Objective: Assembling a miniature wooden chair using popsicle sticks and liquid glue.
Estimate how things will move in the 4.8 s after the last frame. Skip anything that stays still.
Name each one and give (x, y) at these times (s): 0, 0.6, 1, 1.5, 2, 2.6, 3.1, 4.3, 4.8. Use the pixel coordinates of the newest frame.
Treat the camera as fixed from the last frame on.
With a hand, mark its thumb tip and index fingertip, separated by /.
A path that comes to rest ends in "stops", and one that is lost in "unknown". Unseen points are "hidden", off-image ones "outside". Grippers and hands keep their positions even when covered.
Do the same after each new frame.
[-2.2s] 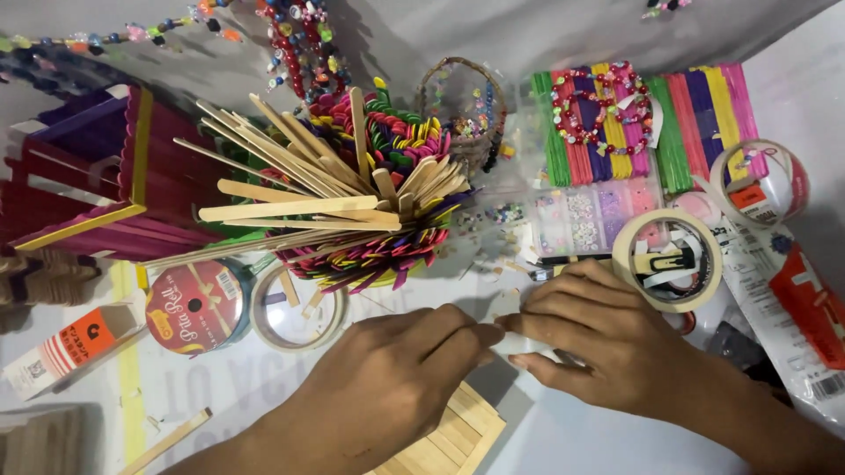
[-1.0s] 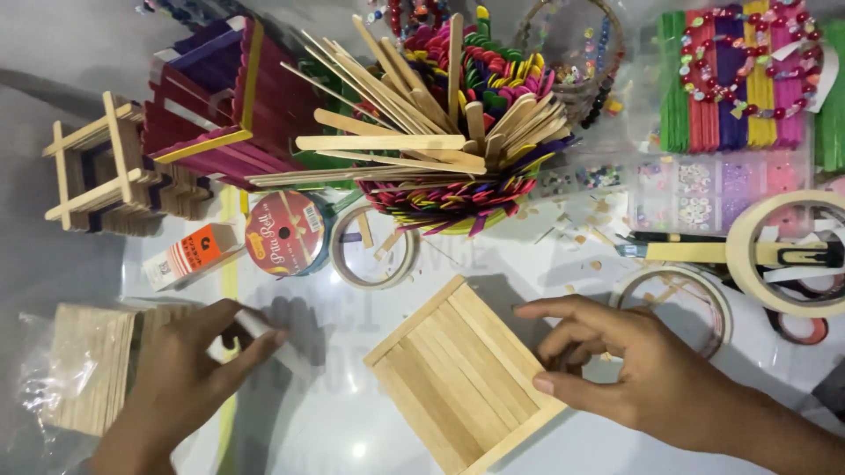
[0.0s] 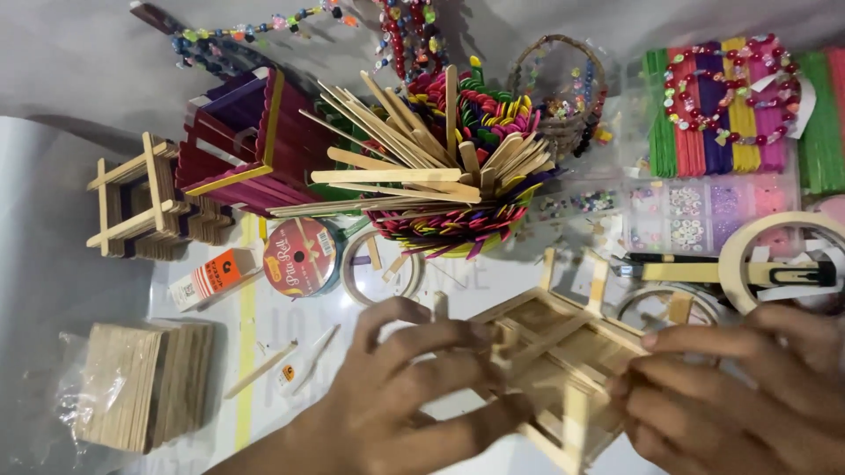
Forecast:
miniature popsicle-stick chair: (554, 369) (566, 362) (566, 365) (573, 373) (566, 359) (559, 394) (577, 357) (577, 339) (576, 337)
left hand: (510, 403)/(526, 411) (514, 382)/(542, 392) (528, 377)/(552, 386) (537, 406)/(527, 346) (501, 370)/(472, 377) (535, 358)/(463, 357) (442, 390)/(457, 308) (467, 363)/(463, 341) (467, 378)/(464, 344)
right hand: (633, 406)/(611, 390) (631, 406)/(626, 391) (623, 417)/(607, 379) (673, 387)/(673, 351) (695, 325)/(687, 306) (627, 340)/(627, 338) (684, 322)/(689, 312) (665, 342)/(647, 303) (650, 337)/(636, 321)

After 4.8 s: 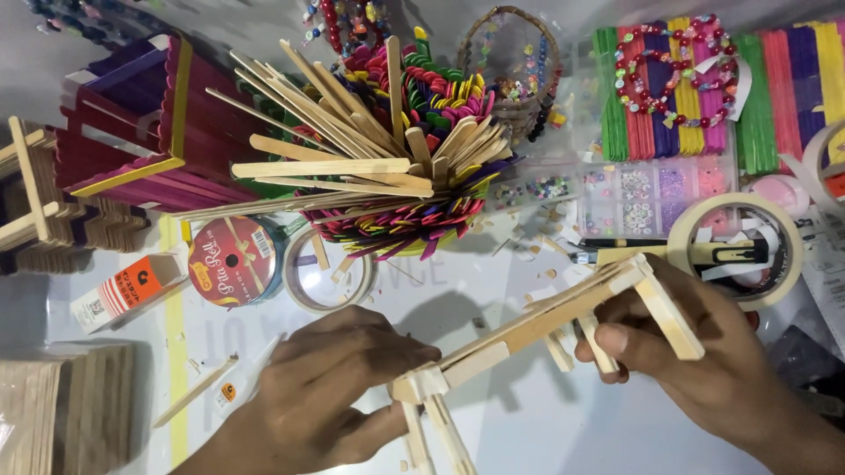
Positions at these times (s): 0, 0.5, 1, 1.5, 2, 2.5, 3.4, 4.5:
miniature popsicle-stick chair: (535, 336) (493, 345) (493, 339) (490, 344) (491, 349) (494, 348) (504, 355) (507, 354)
left hand: (423, 405)/(418, 363) (425, 382)/(397, 387) (388, 368)/(398, 342) (396, 384)/(399, 352) (392, 381)/(385, 355) (370, 377)/(385, 356) (395, 408)/(401, 392) (406, 394)/(423, 401)
right hand: (606, 331)/(591, 313) (569, 369)/(561, 339) (580, 359)/(586, 343) (579, 351)/(574, 327) (592, 361)/(576, 323) (600, 377)/(579, 326) (596, 335)/(579, 302) (596, 329)/(580, 293)

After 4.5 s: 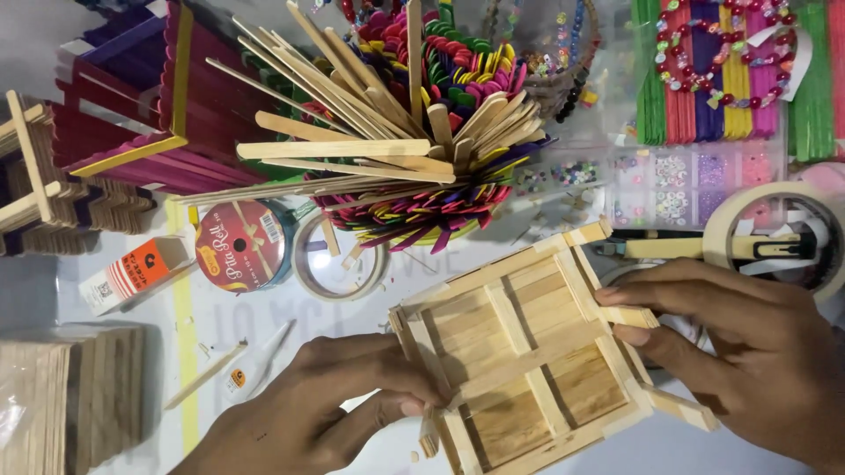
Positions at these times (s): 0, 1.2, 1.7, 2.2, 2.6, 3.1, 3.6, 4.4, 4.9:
miniature popsicle-stick chair: (528, 356) (504, 352) (507, 351) (510, 352) (515, 348) (512, 350) (512, 350) (528, 357) (491, 355)
left hand: (420, 399)/(437, 405) (375, 392)/(428, 393) (385, 406)/(441, 404) (385, 412)/(440, 410) (418, 425)/(426, 398) (418, 425)/(413, 399) (414, 424)/(417, 398) (436, 406)/(462, 378) (365, 356)/(388, 331)
right hand: (625, 331)/(608, 291) (643, 344)/(630, 312) (627, 385)/(629, 329) (617, 367)/(623, 337) (628, 348)/(628, 306) (625, 346)/(628, 311) (626, 353)/(629, 310) (603, 318)/(599, 290) (620, 336)/(596, 306)

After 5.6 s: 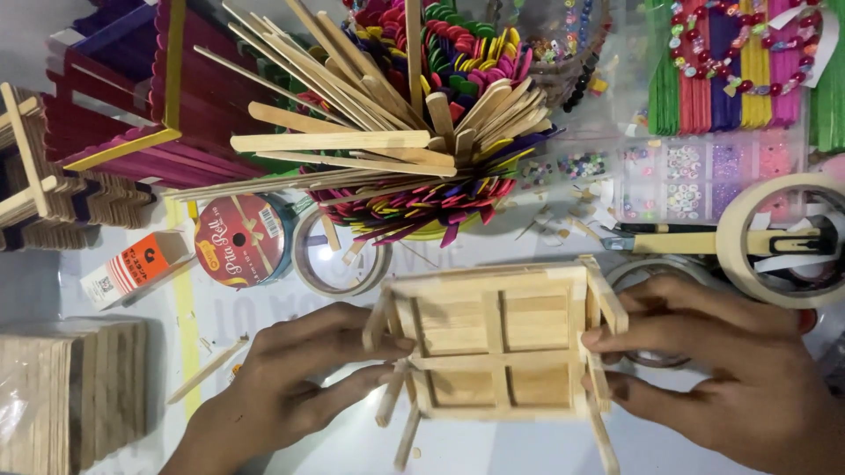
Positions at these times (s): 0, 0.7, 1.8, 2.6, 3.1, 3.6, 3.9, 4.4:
small white glue bottle: (240, 369) (240, 369) (240, 369) (249, 362) outside (661, 401) (654, 420) (648, 381)
left hand: (388, 373)/(405, 351) (392, 403)/(410, 370) (385, 368)/(420, 355) (244, 383)/(220, 361) (369, 470)/(358, 428) (680, 472)/(709, 434) (637, 460)/(611, 456) (350, 374)/(328, 356)
right hand: (599, 373)/(590, 339) (612, 360)/(603, 334) (599, 360)/(620, 331) (586, 364)/(556, 318) (630, 454)/(627, 359) (633, 409)/(633, 361) (619, 398)/(595, 369) (676, 370)/(623, 328)

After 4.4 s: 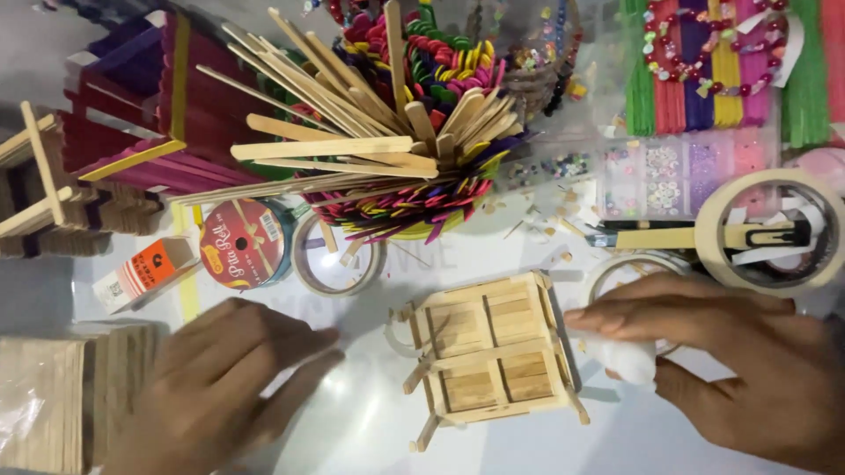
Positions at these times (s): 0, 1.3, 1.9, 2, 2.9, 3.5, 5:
miniature popsicle-stick chair: (488, 351) (488, 351) (484, 351) (468, 356) (510, 347) (521, 335) (541, 348)
small white glue bottle: (618, 356) (722, 337) (644, 330) (642, 327) (629, 355) (608, 372) (620, 407)
left hand: (341, 357)/(320, 339) (437, 337)/(409, 326) (486, 298)/(477, 284) (476, 324)/(472, 298) (476, 360)/(505, 297) (470, 343)/(514, 310) (486, 366)/(527, 322)
right hand: (651, 350)/(597, 309) (702, 345)/(698, 314) (637, 353)/(608, 313) (634, 349)/(613, 314) (625, 381)/(610, 325) (635, 413)/(613, 326) (676, 465)/(630, 387)

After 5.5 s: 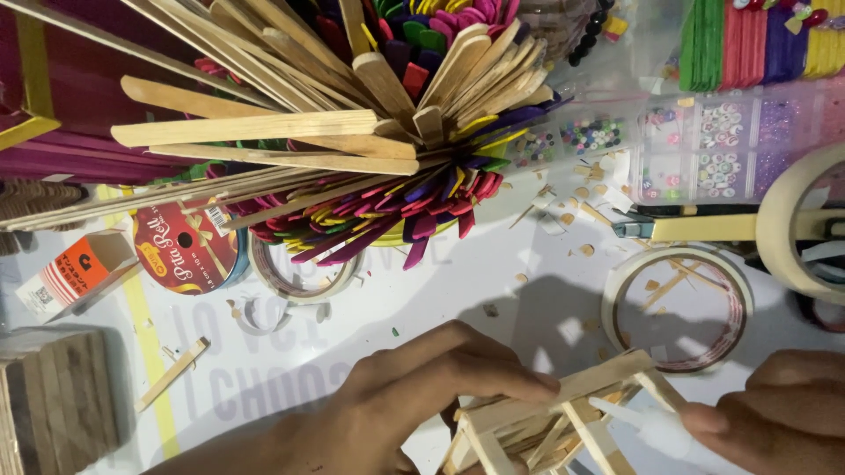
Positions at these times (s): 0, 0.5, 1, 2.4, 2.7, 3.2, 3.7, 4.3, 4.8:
miniature popsicle-stick chair: (561, 422) (532, 414) (525, 415) outside outside outside outside outside outside
small white glue bottle: (660, 430) (670, 399) (667, 410) (575, 300) (575, 298) (575, 298) (575, 298) (575, 298) (593, 300)
thin white tape roll: (305, 253) (305, 253) (305, 253) (305, 253) (305, 253) (293, 253) (314, 278) stops
left hand: outside/(547, 387) (521, 389)/(525, 358) (514, 384)/(521, 358) outside/(224, 458) outside outside outside outside/(342, 466) outside/(379, 438)
right hand: outside/(680, 402) (673, 418)/(647, 342) (656, 425)/(636, 355) (575, 343)/(583, 255) (496, 427)/(454, 370) (339, 383)/(278, 341) (451, 462)/(423, 398) (640, 376)/(661, 350) (594, 335)/(597, 300)

